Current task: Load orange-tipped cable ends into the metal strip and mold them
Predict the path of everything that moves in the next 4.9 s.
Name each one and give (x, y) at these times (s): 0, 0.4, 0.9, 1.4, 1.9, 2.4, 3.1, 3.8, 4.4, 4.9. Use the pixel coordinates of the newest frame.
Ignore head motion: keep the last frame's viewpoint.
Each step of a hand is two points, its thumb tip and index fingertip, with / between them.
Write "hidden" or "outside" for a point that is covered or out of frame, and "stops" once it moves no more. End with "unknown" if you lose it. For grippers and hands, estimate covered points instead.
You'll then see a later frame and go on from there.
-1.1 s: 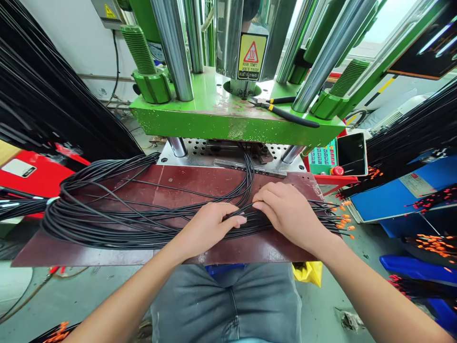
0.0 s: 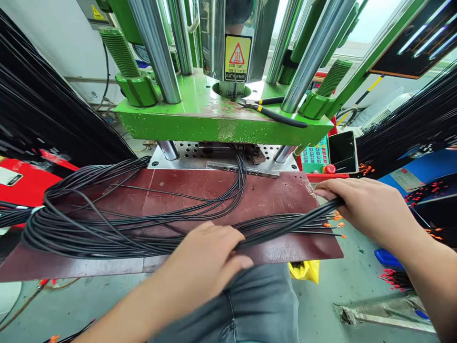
metal fixture strip: (243, 170) (243, 170) (243, 170) (243, 170) (245, 170) (287, 204) (281, 206) (292, 200) (283, 208) (278, 208)
bunch of orange-tipped black cables: (253, 232) (264, 248) (273, 260) (266, 262) (260, 262) (251, 277) (249, 284) (254, 272) (252, 281) (248, 282)
left hand: (251, 264)/(247, 256) (285, 256)/(284, 269) (290, 268)/(282, 292) (287, 226)/(288, 242) (279, 217)/(276, 213) (294, 233)/(278, 233) (291, 234)/(283, 247) (274, 218)/(273, 216) (282, 230)/(273, 247) (282, 230)/(271, 246)
right hand: (324, 194)/(318, 193) (278, 241)/(294, 202) (289, 184)/(276, 175) (281, 194)/(259, 194) (267, 177)/(266, 173) (302, 207)/(299, 229) (299, 223)/(288, 232) (303, 214)/(293, 224) (298, 222)/(287, 232) (294, 224)/(285, 233)

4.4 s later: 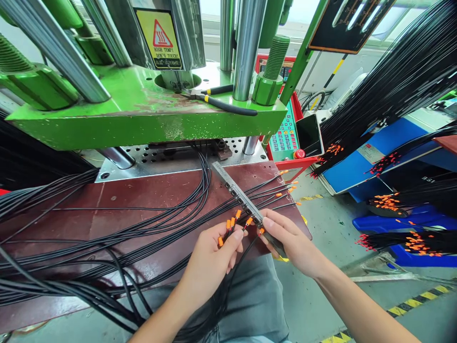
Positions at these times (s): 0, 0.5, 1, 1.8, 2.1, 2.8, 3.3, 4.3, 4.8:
metal fixture strip: (247, 205) (242, 206) (249, 202) (243, 208) (242, 209) (238, 209) (244, 209) (242, 219) (238, 221)
bunch of orange-tipped black cables: (224, 286) (221, 289) (217, 283) (221, 293) (221, 298) (219, 303) (222, 289) (225, 271) (224, 274)
left hand: (245, 229)/(240, 248) (245, 229)/(237, 247) (214, 213)/(221, 212) (238, 221)/(236, 234) (237, 224)/(238, 237) (233, 225)/(237, 236) (238, 217)/(241, 229) (228, 221)/(229, 232) (231, 222)/(228, 236)
right hand: (261, 218)/(254, 229) (257, 221)/(252, 231) (263, 214)/(259, 228) (259, 221)/(255, 232) (258, 224)/(253, 232) (252, 228)/(246, 232) (257, 219)/(254, 233) (253, 229)/(250, 238) (251, 235)/(247, 239)

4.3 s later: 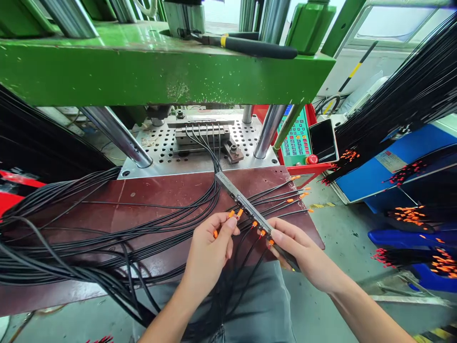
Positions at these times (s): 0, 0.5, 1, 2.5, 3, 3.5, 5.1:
metal fixture strip: (253, 214) (249, 217) (248, 219) (250, 227) (244, 231) (275, 203) (227, 198)
metal fixture strip: (201, 124) (201, 124) (201, 124) (201, 124) (201, 124) (201, 124) (203, 134)
bunch of orange-tipped black cables: (230, 281) (228, 284) (229, 284) (230, 290) (231, 289) (251, 260) (244, 252)
bunch of orange-tipped black cables: (213, 193) (213, 193) (213, 193) (213, 193) (213, 193) (213, 193) (195, 176)
left hand: (237, 216)/(236, 230) (241, 217)/(235, 236) (236, 213)/(241, 218) (224, 224)/(224, 226) (228, 221)/(223, 226) (217, 163)/(206, 160) (206, 138)/(209, 137)
right hand: (268, 229)/(263, 240) (266, 235)/(259, 241) (265, 234)/(259, 241) (269, 237)/(267, 250) (261, 250)/(260, 257) (286, 206)/(279, 216) (219, 112)/(219, 120)

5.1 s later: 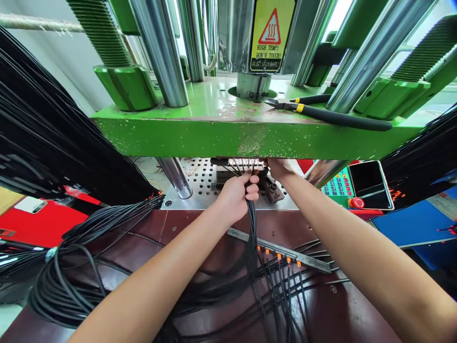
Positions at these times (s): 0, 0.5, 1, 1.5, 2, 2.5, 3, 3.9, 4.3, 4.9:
metal fixture strip: (241, 165) (257, 208) (264, 215) stops
bunch of orange-tipped black cables: (280, 305) (280, 305) (280, 305) (280, 305) (280, 305) (280, 305) (280, 305) (280, 305) (280, 305) (275, 313)
bunch of orange-tipped black cables: (251, 224) (274, 307) (293, 326) (286, 313) (288, 300) (296, 304) (303, 307) (324, 335) (328, 333) (94, 196)
left hand: (253, 175)/(259, 176) (284, 300)/(295, 308) (300, 333)/outside (301, 305)/(288, 298) (294, 289)/(288, 304) (304, 300)/(297, 313) (314, 317)/(305, 342) (316, 330)/outside (327, 332)/outside (72, 175)/(89, 171)
right hand: (261, 146)/(259, 153) (291, 193)/(287, 201) (286, 227)/(276, 220) (291, 274)/(291, 288) (300, 292)/(291, 286) (310, 297)/(311, 308) outside (315, 282)/(309, 293) (325, 284)/(305, 270) (343, 277)/(324, 254)

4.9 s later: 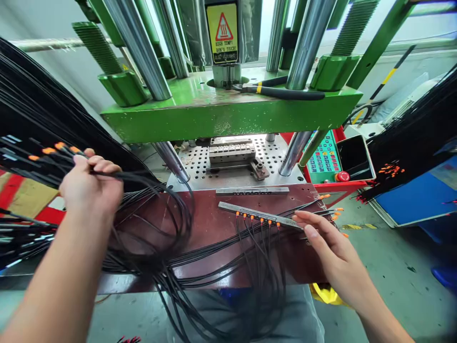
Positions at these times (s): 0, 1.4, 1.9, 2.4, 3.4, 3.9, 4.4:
metal fixture strip: (263, 215) (232, 149) (233, 150) hidden hidden hidden hidden
bunch of orange-tipped black cables: (261, 267) (241, 202) (243, 202) (242, 204) (242, 208) (245, 209) (246, 208)
left hand: (90, 163)/(101, 158) (210, 145)/(211, 148) (209, 146)/(212, 141) (229, 159)/(243, 154) (222, 160)/(230, 160) (217, 162)/(224, 161) (222, 153)/(219, 152)
right hand: (306, 227)/(296, 215) (254, 141)/(252, 142) (252, 144)/(254, 151) (245, 144)/(243, 146) (240, 155)/(228, 151) (234, 155)/(222, 150) (239, 147)/(240, 153)

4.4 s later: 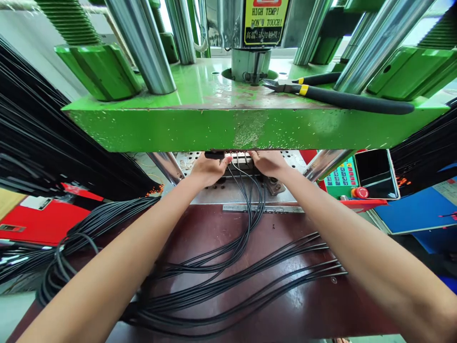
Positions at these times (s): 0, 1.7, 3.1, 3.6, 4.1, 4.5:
left hand: (229, 159)/(225, 156) (232, 212)/(235, 191) unknown

